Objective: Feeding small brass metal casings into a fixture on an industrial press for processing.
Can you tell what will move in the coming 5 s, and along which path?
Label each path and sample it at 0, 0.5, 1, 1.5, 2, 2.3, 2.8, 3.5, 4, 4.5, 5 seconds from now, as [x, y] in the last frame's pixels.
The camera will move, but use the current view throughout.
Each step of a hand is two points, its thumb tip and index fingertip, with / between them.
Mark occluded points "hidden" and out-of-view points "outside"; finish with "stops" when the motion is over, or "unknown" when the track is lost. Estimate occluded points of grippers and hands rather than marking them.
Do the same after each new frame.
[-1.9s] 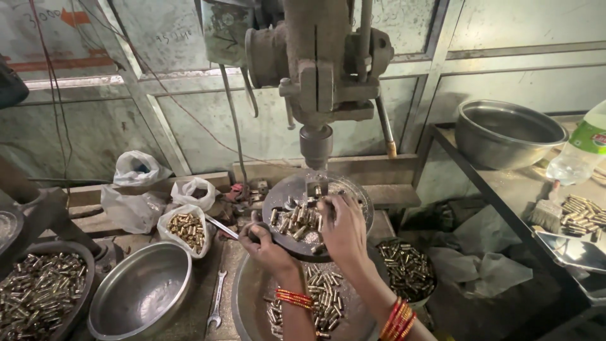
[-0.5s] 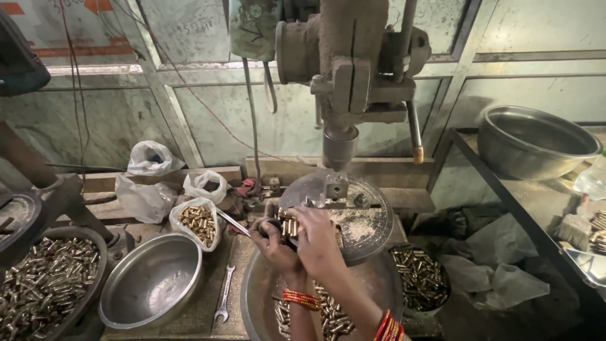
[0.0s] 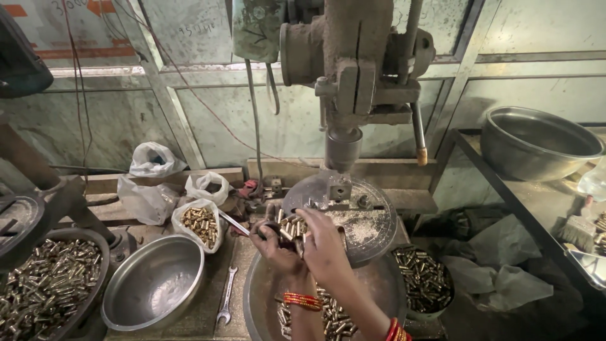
dark round metal holder tool: [269, 232] [266, 232] [283, 253] [287, 279] [291, 302] [294, 311] [302, 306] [352, 316] [362, 317] [335, 205] [326, 203]
bunch of brass casings: [293, 228] [276, 243] [327, 298] stops
left hand: [261, 227]/[264, 220] [260, 234]/[267, 222] [286, 249]/[280, 242] [300, 293]/[305, 282] [296, 300]/[294, 295] [297, 308]/[297, 302] [308, 304]/[308, 299] [348, 314]/[357, 301] [365, 321]/[370, 302] [331, 208]/[342, 193] [336, 205]/[320, 169]
right hand: [311, 233]/[301, 210] [287, 235]/[271, 214] [336, 244]/[318, 220] [431, 251]/[424, 234] [404, 293]/[404, 287] [401, 281]/[402, 277] [407, 278]/[403, 267] [378, 303]/[373, 298] [378, 300]/[375, 297] [386, 305]/[376, 303] [405, 223]/[406, 207]

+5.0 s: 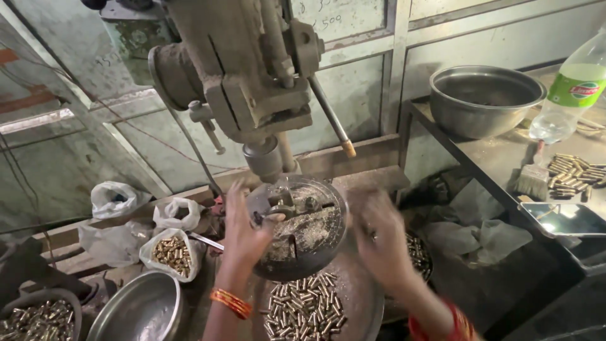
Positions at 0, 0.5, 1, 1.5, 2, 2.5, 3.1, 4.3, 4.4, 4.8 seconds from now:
dark round metal holder tool: [266, 217] [272, 221] [283, 214] [281, 232] [281, 246] [269, 224] [281, 219] [283, 212] [281, 213] [279, 233]
press lever with orange tip: [331, 116] [322, 84] [330, 118] [330, 118] [330, 118] [330, 118] [327, 91] [330, 112] stops
small brass casing: hidden hidden hidden hidden [308, 228] [278, 207] [283, 209] hidden hidden hidden
left hand: [277, 216]/[252, 183] [282, 221]/[248, 184] [287, 220]/[272, 199] [283, 232]/[281, 215] [283, 242]/[287, 231] [277, 224]/[273, 211] [285, 221]/[257, 185] [287, 216]/[287, 198] [287, 215]/[286, 197] [291, 238]/[285, 220]
right hand: [347, 219]/[344, 203] [307, 81]/[310, 63] [360, 206]/[361, 205] [383, 259]/[383, 257] [324, 227]/[317, 218] [323, 228]/[308, 213] [318, 93]/[319, 75] [378, 248]/[379, 244] [379, 247]/[379, 245] [378, 218]/[378, 210]

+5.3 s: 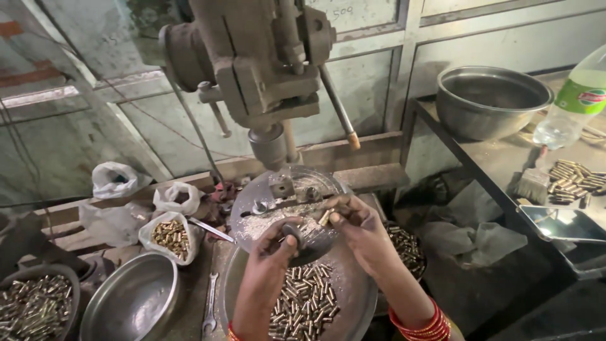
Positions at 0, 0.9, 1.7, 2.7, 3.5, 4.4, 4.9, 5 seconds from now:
dark round metal holder tool: [293, 237] [280, 198] [281, 202] [282, 201] [301, 226] [284, 199] [285, 193] [285, 190]
press lever with orange tip: [339, 106] [339, 106] [330, 70] [342, 98] [342, 98] [333, 76] [338, 72] [340, 85]
small brass casing: hidden hidden hidden hidden [316, 220] [285, 188] hidden hidden
left hand: [296, 238]/[299, 222] [274, 206]/[276, 186] [288, 205]/[258, 172] [282, 205]/[284, 186] [302, 229]/[306, 214] [288, 204]/[262, 163] [295, 201]/[268, 168] [294, 197]/[270, 167]
right hand: [331, 216]/[326, 207] [328, 213]/[315, 197] [317, 69]/[320, 55] [389, 244]/[392, 249] [322, 212]/[315, 208] [326, 95]/[336, 62] [330, 81]/[331, 64] [336, 108]/[339, 90]

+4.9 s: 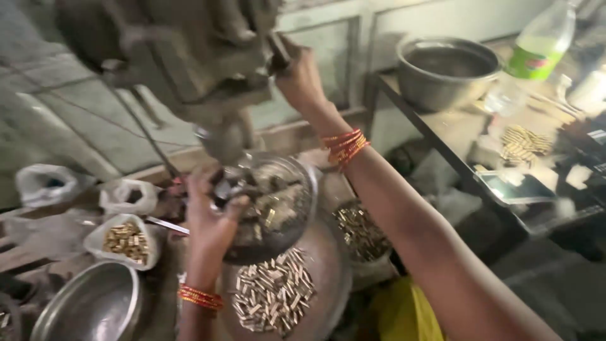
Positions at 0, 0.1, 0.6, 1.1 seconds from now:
dark round metal holder tool: [239, 195] [238, 192] [236, 196] [235, 216]
press lever with orange tip: [280, 51] [284, 67] [287, 78] [287, 78]
left hand: [251, 202]/[215, 169] [249, 199]/[217, 169] [241, 199]/[240, 180] [247, 220]/[242, 201]
right hand: [276, 61]/[275, 40] [285, 92]/[287, 71] [367, 225]/[366, 220] [356, 199]/[350, 189]

